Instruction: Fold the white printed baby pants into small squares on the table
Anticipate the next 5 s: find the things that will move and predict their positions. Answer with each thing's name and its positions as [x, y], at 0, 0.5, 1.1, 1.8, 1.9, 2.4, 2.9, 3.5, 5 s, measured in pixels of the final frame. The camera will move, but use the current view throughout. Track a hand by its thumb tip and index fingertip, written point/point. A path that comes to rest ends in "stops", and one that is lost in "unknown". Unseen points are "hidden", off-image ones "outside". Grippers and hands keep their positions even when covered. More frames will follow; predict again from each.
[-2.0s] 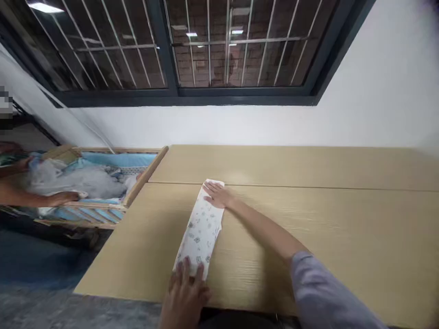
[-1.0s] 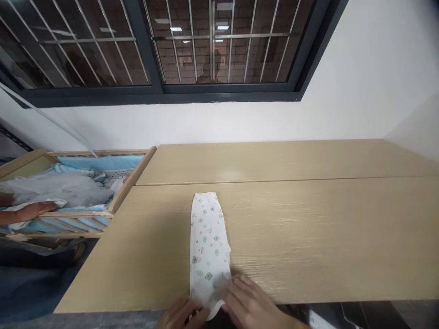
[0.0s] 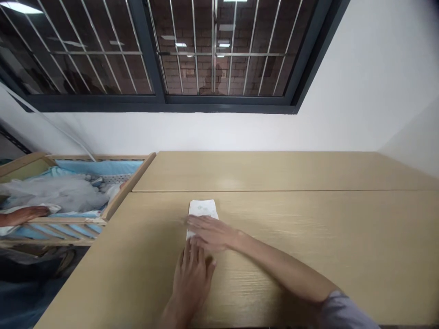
white printed baby pants: [202, 216] [203, 229] [203, 226] [210, 221] [210, 221] [210, 220] [209, 221] [213, 216] [214, 229]
left hand: [210, 259]/[202, 244] [208, 266]/[204, 245] [192, 251]/[198, 248] [198, 214]/[196, 215] [198, 213]/[196, 214] [217, 232]/[206, 213] [210, 239]/[204, 218] [203, 220]/[201, 215] [222, 254]/[220, 241]
right hand: [194, 240]/[185, 222] [200, 218]/[192, 207] [220, 251]/[215, 245] [221, 209]/[220, 211] [221, 209]/[220, 210] [211, 228]/[206, 212] [215, 235]/[213, 210] [221, 211]/[224, 200] [215, 221]/[207, 208]

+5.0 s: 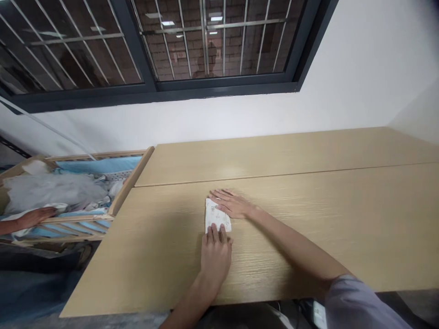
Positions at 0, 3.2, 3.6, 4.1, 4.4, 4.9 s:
white printed baby pants: [217, 217] [205, 274] [222, 229] [226, 230] [217, 228] [206, 233]
left hand: [227, 240]/[223, 227] [127, 252]/[126, 250] [196, 185]/[197, 188] [228, 204]/[224, 202] [283, 293]/[267, 282] [220, 275]/[214, 301]
right hand: [218, 209]/[209, 197] [237, 233]/[230, 224] [241, 184]/[242, 186] [236, 183]/[236, 182] [236, 182]/[237, 182] [218, 177]/[218, 174]

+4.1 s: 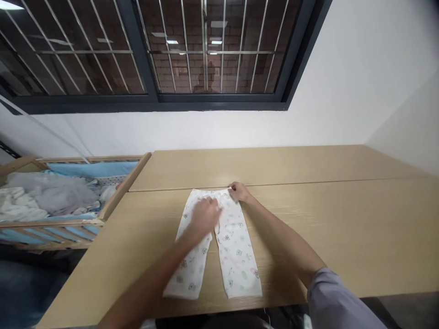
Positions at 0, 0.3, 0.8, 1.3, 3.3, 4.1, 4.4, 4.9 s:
white printed baby pants: [218, 236] [209, 233] [199, 237] [191, 246] [198, 246] [201, 220] [198, 213] [198, 221]
left hand: [221, 209]/[217, 208] [271, 298]/[256, 288] [211, 276]/[203, 302] [162, 288]/[160, 306] [179, 298]/[192, 292] [194, 207]/[192, 202] [210, 251]/[201, 241] [208, 251]/[201, 234]
right hand: [230, 190]/[230, 190] [229, 190]/[231, 190] [213, 184]/[213, 181] [190, 188]/[191, 185] [210, 301]/[200, 297] [204, 196]/[202, 193] [189, 241]/[178, 231] [197, 209]/[189, 199]

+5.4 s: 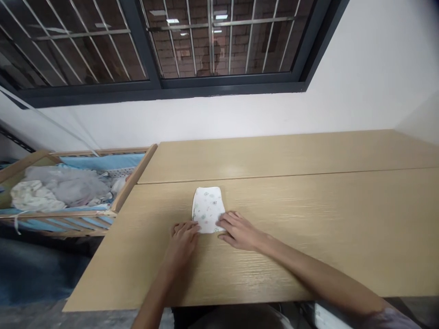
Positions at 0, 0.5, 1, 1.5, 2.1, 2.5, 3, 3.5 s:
white printed baby pants: [208, 210] [211, 201] [212, 198] [212, 198] [212, 194] [213, 207] [213, 201] [213, 210]
left hand: [195, 232]/[201, 230] [198, 198]/[198, 197] [214, 197]/[206, 183] [211, 208]/[204, 192] [200, 199]/[203, 194] [211, 215]/[204, 207] [232, 238]/[221, 221] [229, 235]/[219, 218]
right hand: [220, 236]/[216, 227] [222, 194]/[219, 196] [211, 200]/[208, 185] [219, 206]/[217, 191] [223, 192]/[218, 186] [215, 191]/[214, 184] [212, 224]/[199, 215] [214, 200]/[204, 192]

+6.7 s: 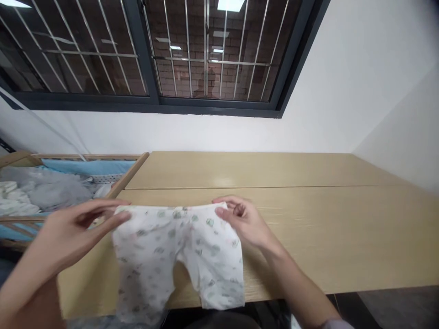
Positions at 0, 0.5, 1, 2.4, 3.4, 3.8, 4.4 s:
white printed baby pants: [180, 251] [203, 225] [201, 227] [184, 229] [184, 235] [192, 242] [192, 218]
right hand: [216, 211]/[212, 206] [222, 187]/[222, 186] [222, 189]/[224, 188] [165, 275]/[154, 254] [192, 304]/[184, 281] [205, 291]/[198, 290] [199, 195]/[197, 195]

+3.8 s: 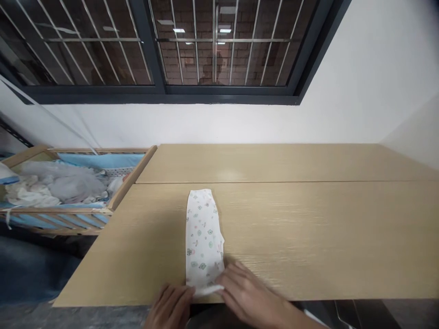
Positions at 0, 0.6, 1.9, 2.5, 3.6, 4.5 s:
white printed baby pants: [204, 239] [203, 213] [199, 211] [208, 209] [208, 207] [214, 208]
left hand: [182, 298]/[195, 287] [192, 192]/[194, 192] [195, 236]/[198, 229] [196, 218]/[197, 219] [206, 218]/[205, 202] unknown
right hand: [220, 291]/[212, 288] [209, 189]/[207, 189] [201, 220]/[198, 208] [223, 214]/[220, 216] [215, 222]/[212, 197] [218, 195]/[217, 185]

